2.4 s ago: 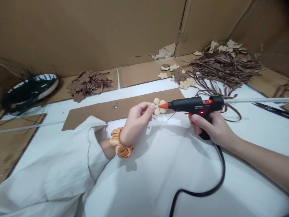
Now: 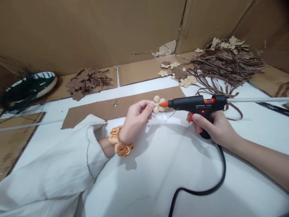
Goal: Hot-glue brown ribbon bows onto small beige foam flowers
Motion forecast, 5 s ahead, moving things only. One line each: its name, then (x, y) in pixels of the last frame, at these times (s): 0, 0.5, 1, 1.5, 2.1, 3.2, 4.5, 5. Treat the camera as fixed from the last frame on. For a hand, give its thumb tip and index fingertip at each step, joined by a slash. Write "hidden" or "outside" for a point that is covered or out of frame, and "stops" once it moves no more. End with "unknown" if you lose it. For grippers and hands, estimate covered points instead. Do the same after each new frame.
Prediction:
black hot glue gun: (200, 105) (199, 106) (197, 110) (210, 95) (193, 102) (191, 110) stops
beige foam flower: (158, 104) (158, 104) (158, 104) (154, 101) (145, 102) (146, 102) (145, 105) (145, 105)
brown stitched ribbon: hidden hidden hidden hidden hidden hidden (167, 121) (160, 128)
left hand: (157, 103)/(158, 111) (156, 103)/(157, 110) (156, 103)/(157, 112) (151, 100)/(153, 106) (139, 100)/(142, 101) (148, 105)/(145, 97) (164, 111)/(164, 120) (164, 112)/(155, 121)
right hand: (188, 116)/(197, 127) (188, 117)/(190, 123) (188, 120)/(187, 123) (194, 107)/(199, 114) (186, 109)/(203, 119) unknown

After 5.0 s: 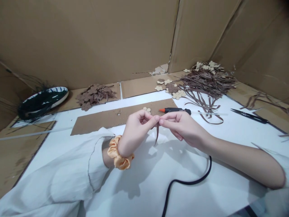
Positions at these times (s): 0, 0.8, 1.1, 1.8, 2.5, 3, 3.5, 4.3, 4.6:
brown stitched ribbon: (158, 129) (157, 126) (155, 125) (154, 124) (154, 123) (156, 123) (162, 131) (161, 126) (162, 127)
left hand: (160, 116)/(153, 124) (160, 114)/(158, 122) (157, 112)/(155, 117) (156, 108)/(156, 115) (154, 106)/(153, 113) (154, 110)/(153, 118) (157, 116)/(157, 123) stops
right hand: (157, 121)/(157, 126) (154, 130)/(154, 132) (152, 133)/(150, 139) (152, 129)/(149, 144) (151, 138)/(153, 145) (156, 127)/(156, 123) (155, 127)/(158, 126) (159, 124)/(161, 123) (157, 126)/(160, 125)

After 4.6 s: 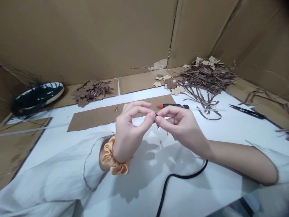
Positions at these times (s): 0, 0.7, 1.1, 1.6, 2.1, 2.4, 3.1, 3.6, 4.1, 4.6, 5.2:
beige foam flower: (143, 108) (143, 108) (143, 108) (143, 107) (149, 107) (151, 109) (154, 110) stops
brown stitched ribbon: (158, 123) (156, 121) (157, 118) (155, 120) (159, 119) (160, 119) (160, 116) hidden hidden hidden hidden
left hand: (152, 114)/(153, 118) (150, 113)/(152, 120) (137, 103)/(142, 99) (140, 108)/(143, 105) (150, 110)/(149, 114) (153, 111)/(152, 116) (153, 112)/(155, 114) (154, 113)/(157, 113) stops
right hand: (153, 122)/(157, 121) (154, 119)/(156, 122) (156, 115)/(157, 118) (155, 118)/(156, 122) (157, 117)/(158, 119) (157, 116)/(158, 118) (159, 113)/(159, 117) (160, 113)/(159, 117) (160, 113)/(158, 116) (161, 113)/(159, 116) (161, 114)/(161, 117)

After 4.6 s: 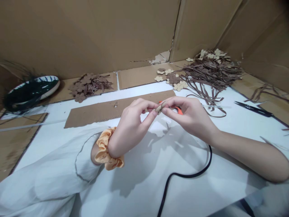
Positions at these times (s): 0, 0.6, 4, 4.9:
beige foam flower: (160, 108) (160, 107) (162, 108) (161, 114)
brown stitched ribbon: hidden hidden (170, 115) (170, 121)
left hand: (157, 111)/(160, 111) (157, 111)/(160, 111) (166, 112)/(165, 118) (159, 116)/(156, 124)
right hand: (163, 110)/(161, 113) (163, 110)/(164, 114) (187, 113)/(191, 93) (159, 124)/(164, 120)

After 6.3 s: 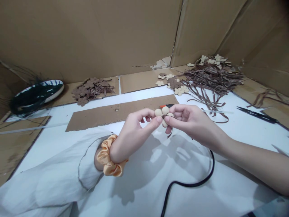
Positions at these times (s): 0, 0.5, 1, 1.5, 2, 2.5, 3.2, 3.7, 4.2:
beige foam flower: (164, 115) (162, 121) (162, 119) (162, 119) (156, 118) (150, 113) stops
brown stitched ribbon: (168, 122) (170, 126) (170, 122) (170, 123) (166, 122) (163, 114) (158, 118) (160, 118) (158, 116)
left hand: (163, 117)/(159, 124) (161, 123)/(159, 130) (161, 120)/(159, 129) (162, 121)/(160, 129) (158, 119)/(157, 125) (153, 114)/(150, 117) (152, 115)/(150, 121) (152, 115)/(150, 117) (151, 112)/(150, 116)
right hand: (162, 121)/(167, 122) (162, 125)/(166, 129) (161, 124)/(167, 127) (162, 124)/(170, 126) (163, 117)/(166, 115) (163, 119)/(165, 118) (156, 133)/(161, 127) (167, 112)/(169, 118) (165, 113)/(169, 125)

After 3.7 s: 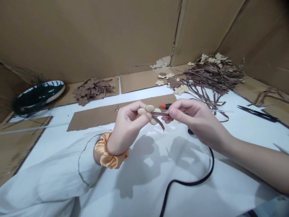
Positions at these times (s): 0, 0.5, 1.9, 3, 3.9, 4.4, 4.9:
beige foam flower: (149, 113) (148, 111) (161, 118) (163, 114) (156, 101) (152, 96) (162, 109)
brown stitched ribbon: (159, 117) (158, 115) (168, 127) (169, 126) (162, 113) (160, 110) (168, 119)
left hand: (152, 114)/(150, 116) (151, 111)/(150, 115) (164, 125)/(162, 130) (161, 112)/(156, 123) (152, 99)/(151, 108) (146, 94)/(146, 105) (156, 107)/(155, 116)
right hand: (166, 110)/(169, 117) (164, 112)/(169, 123) (161, 123)/(164, 130) (161, 121)/(163, 126) (153, 134)/(153, 135) (158, 118)/(149, 133) (167, 112)/(163, 112)

